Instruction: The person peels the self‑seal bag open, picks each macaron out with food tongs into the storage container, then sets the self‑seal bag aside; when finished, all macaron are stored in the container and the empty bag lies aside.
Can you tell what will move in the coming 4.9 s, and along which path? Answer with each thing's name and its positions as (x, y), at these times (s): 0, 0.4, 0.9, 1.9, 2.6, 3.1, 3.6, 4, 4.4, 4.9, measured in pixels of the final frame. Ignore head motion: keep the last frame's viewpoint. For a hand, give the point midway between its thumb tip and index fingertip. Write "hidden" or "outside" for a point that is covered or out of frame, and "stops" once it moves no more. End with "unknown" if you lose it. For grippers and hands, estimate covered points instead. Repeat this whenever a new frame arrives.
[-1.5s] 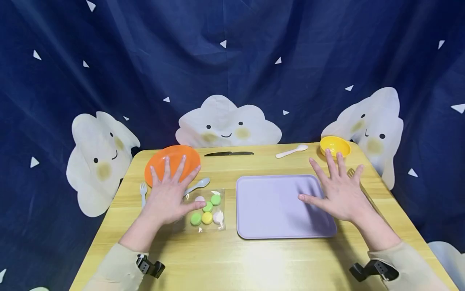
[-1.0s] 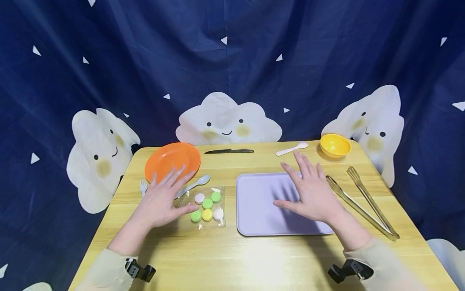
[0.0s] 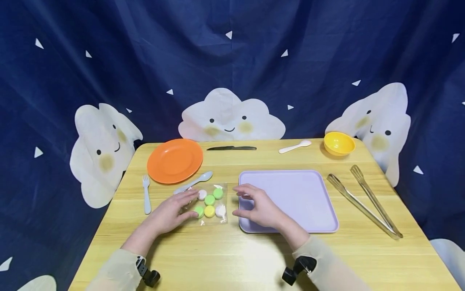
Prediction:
right hand: (231, 202) (219, 216) (217, 221) (222, 217) (220, 216) (221, 211) (230, 207) (220, 206) (230, 202) (222, 197)

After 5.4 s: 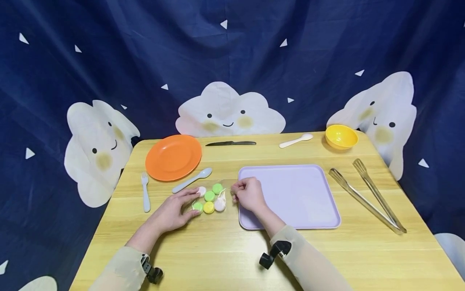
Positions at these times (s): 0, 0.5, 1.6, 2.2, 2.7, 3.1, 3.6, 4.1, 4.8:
right hand: (230, 190) (229, 186) (224, 201) (224, 202) (224, 202) (224, 202) (224, 202) (224, 201) (285, 180)

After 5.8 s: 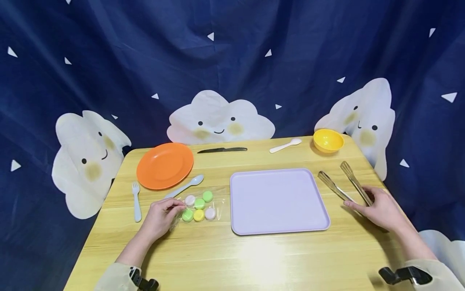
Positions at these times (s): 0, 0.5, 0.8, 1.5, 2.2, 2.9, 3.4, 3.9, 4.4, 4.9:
metal food tongs: (355, 198) (354, 191) (344, 183) (303, 182) (261, 191) (244, 195) (236, 194) (233, 194) (234, 192) (243, 190)
right hand: (352, 198) (354, 193) (346, 191) (306, 187) (261, 193) (247, 201) (239, 195) (233, 195) (234, 195) (247, 192)

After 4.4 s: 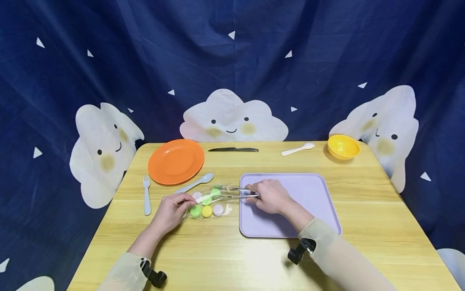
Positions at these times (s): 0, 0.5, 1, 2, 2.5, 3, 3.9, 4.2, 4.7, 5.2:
metal food tongs: (244, 193) (254, 192) (284, 186) (279, 193) (255, 198) (248, 202) (250, 203) (265, 196) (296, 187) (314, 186)
green macaron: (216, 193) (226, 192) (253, 183) (270, 185) stops
pale pink macaron: (218, 210) (218, 210) (218, 210) (218, 210) (218, 210) (218, 210) (223, 206) (237, 197) (268, 185) (286, 183)
right hand: (244, 196) (257, 194) (285, 190) (282, 197) (256, 202) (250, 204) (253, 204) (267, 197) (299, 191) (318, 189)

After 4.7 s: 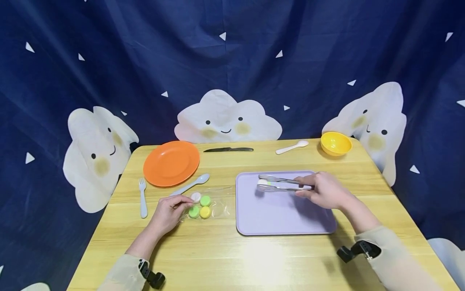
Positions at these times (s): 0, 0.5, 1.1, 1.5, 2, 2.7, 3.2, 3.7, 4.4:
metal food tongs: (291, 184) (308, 183) (305, 183) (285, 189) (260, 196) (240, 196) (234, 196) (234, 197) (258, 193)
pale pink macaron: (262, 184) (281, 180) stops
green macaron: (205, 200) (205, 200) (205, 200) (205, 200) (205, 200) (205, 200) (205, 200) (207, 200) (230, 194)
right hand: (293, 188) (311, 185) (308, 186) (287, 193) (261, 199) (240, 200) (233, 197) (233, 200) (260, 195)

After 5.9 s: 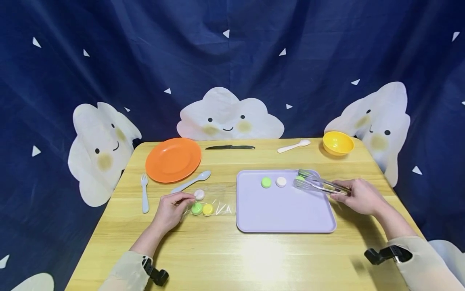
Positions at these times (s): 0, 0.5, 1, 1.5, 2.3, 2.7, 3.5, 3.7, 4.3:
metal food tongs: (328, 185) (304, 185) (271, 192) (251, 194) (236, 203) (237, 202) (275, 191) (286, 193) (297, 198)
yellow macaron: (207, 209) (207, 209) (207, 209) (207, 209) (209, 208) (211, 207) (247, 192) (258, 192) (269, 198)
right hand: (330, 190) (307, 191) (272, 195) (251, 198) (236, 207) (238, 205) (277, 195) (289, 196) (300, 202)

